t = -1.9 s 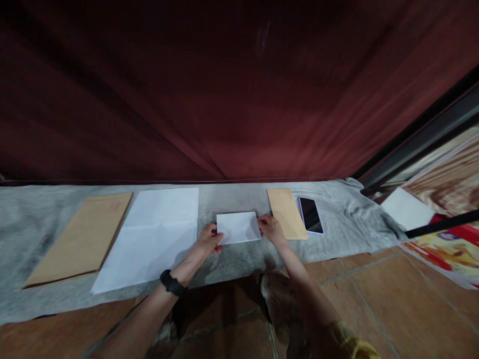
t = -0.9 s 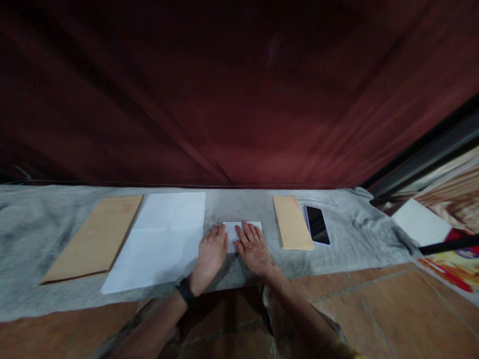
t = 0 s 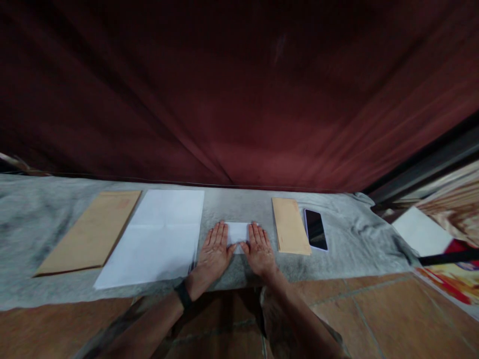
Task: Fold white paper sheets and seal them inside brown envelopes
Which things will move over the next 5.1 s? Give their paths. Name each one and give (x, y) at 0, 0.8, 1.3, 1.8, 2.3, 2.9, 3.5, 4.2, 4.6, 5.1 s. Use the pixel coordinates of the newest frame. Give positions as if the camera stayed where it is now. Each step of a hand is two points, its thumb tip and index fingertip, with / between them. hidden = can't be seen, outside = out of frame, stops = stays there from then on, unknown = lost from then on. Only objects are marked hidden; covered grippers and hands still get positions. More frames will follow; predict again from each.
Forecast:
left hand: (233, 245)/(227, 226) (231, 257)/(245, 243) (234, 254)/(246, 240) (226, 249)/(237, 235) (217, 244)/(229, 237) (219, 252)/(229, 238) (222, 252)/(231, 239) (224, 251)/(230, 236) (229, 255)/(236, 235) (237, 245)/(238, 228)
right hand: (243, 243)/(250, 227) (248, 242)/(251, 228) (251, 239)/(252, 229) (241, 251)/(237, 238) (255, 245)/(245, 238) (240, 254)/(230, 239) (234, 246)/(235, 230) (243, 241)/(248, 226) (237, 242)/(236, 228) (242, 244)/(238, 228)

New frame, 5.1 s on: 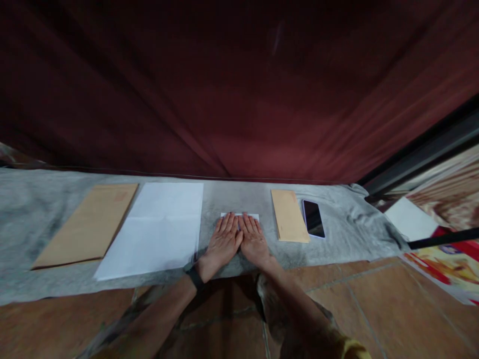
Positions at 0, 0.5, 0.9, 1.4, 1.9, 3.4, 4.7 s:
left hand: (238, 234)/(238, 219) (239, 233)/(232, 216) (232, 233)/(224, 216) (230, 234)/(223, 218) (229, 235)/(224, 219) (238, 245)/(237, 226) (231, 238)/(240, 229)
right hand: (242, 234)/(238, 218) (245, 232)/(250, 217) (247, 230)/(254, 217) (247, 231)/(254, 217) (246, 232)/(254, 217) (263, 225)/(259, 224) (260, 228)/(255, 222)

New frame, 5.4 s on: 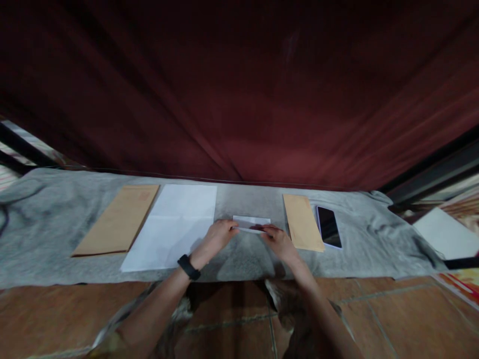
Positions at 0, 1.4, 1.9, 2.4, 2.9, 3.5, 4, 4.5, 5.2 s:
brown envelope: (120, 219) hidden hidden hidden (172, 235) stops
right hand: (263, 234)/(257, 232) (262, 244)/(251, 231) (261, 244)/(251, 230) (260, 244)/(251, 230) (261, 244)/(251, 230) (261, 244)/(252, 231) (262, 246)/(255, 230) (259, 248)/(255, 230) (250, 239)/(252, 225)

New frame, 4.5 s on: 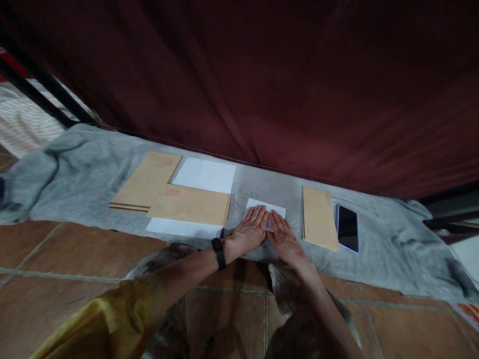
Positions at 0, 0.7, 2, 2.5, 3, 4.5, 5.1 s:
left hand: (264, 230)/(268, 215) (260, 227)/(264, 211) (259, 222)/(268, 205) (259, 218)/(257, 201) (258, 228)/(255, 210) stops
right hand: (270, 233)/(268, 216) (263, 223)/(266, 209) (259, 216)/(263, 202) (266, 219)/(276, 206) (269, 220)/(279, 207) stops

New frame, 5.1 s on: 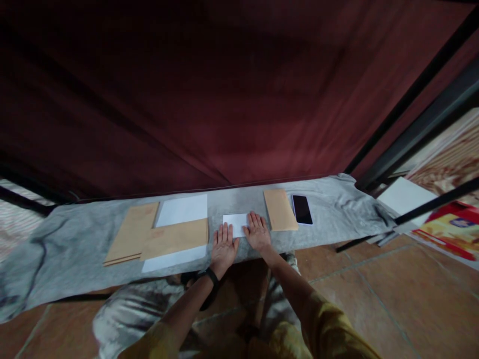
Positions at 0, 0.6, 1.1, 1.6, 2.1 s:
left hand: (236, 240)/(231, 226) (225, 232)/(225, 224) (225, 227)/(224, 224) (227, 231)/(226, 222) (214, 240)/(214, 228)
right hand: (245, 228)/(249, 216) (245, 229)/(249, 216) (240, 229)/(241, 218) (237, 234)/(238, 222) (240, 235)/(239, 224)

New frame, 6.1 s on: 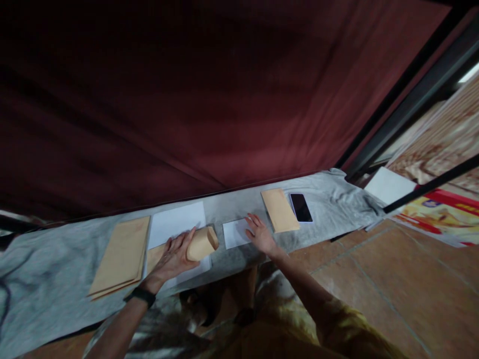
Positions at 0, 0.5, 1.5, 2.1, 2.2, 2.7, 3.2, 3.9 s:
folded white paper: (239, 232) (240, 233) (237, 225) (237, 227) (238, 228) (229, 232) (223, 236) (227, 239)
left hand: (195, 261)/(194, 229) (195, 262)/(195, 230) (196, 265)/(196, 231) (196, 265)/(196, 231) (196, 265)/(196, 231) (199, 264)/(198, 229) (201, 267)/(200, 229) (203, 266)/(203, 230)
right hand: (248, 233)/(246, 221) (248, 243)/(241, 232) (242, 226)/(242, 224) (240, 228)/(240, 227) (241, 230)/(240, 228) (237, 236)/(234, 236) (230, 238)/(228, 239) (233, 236)/(231, 226)

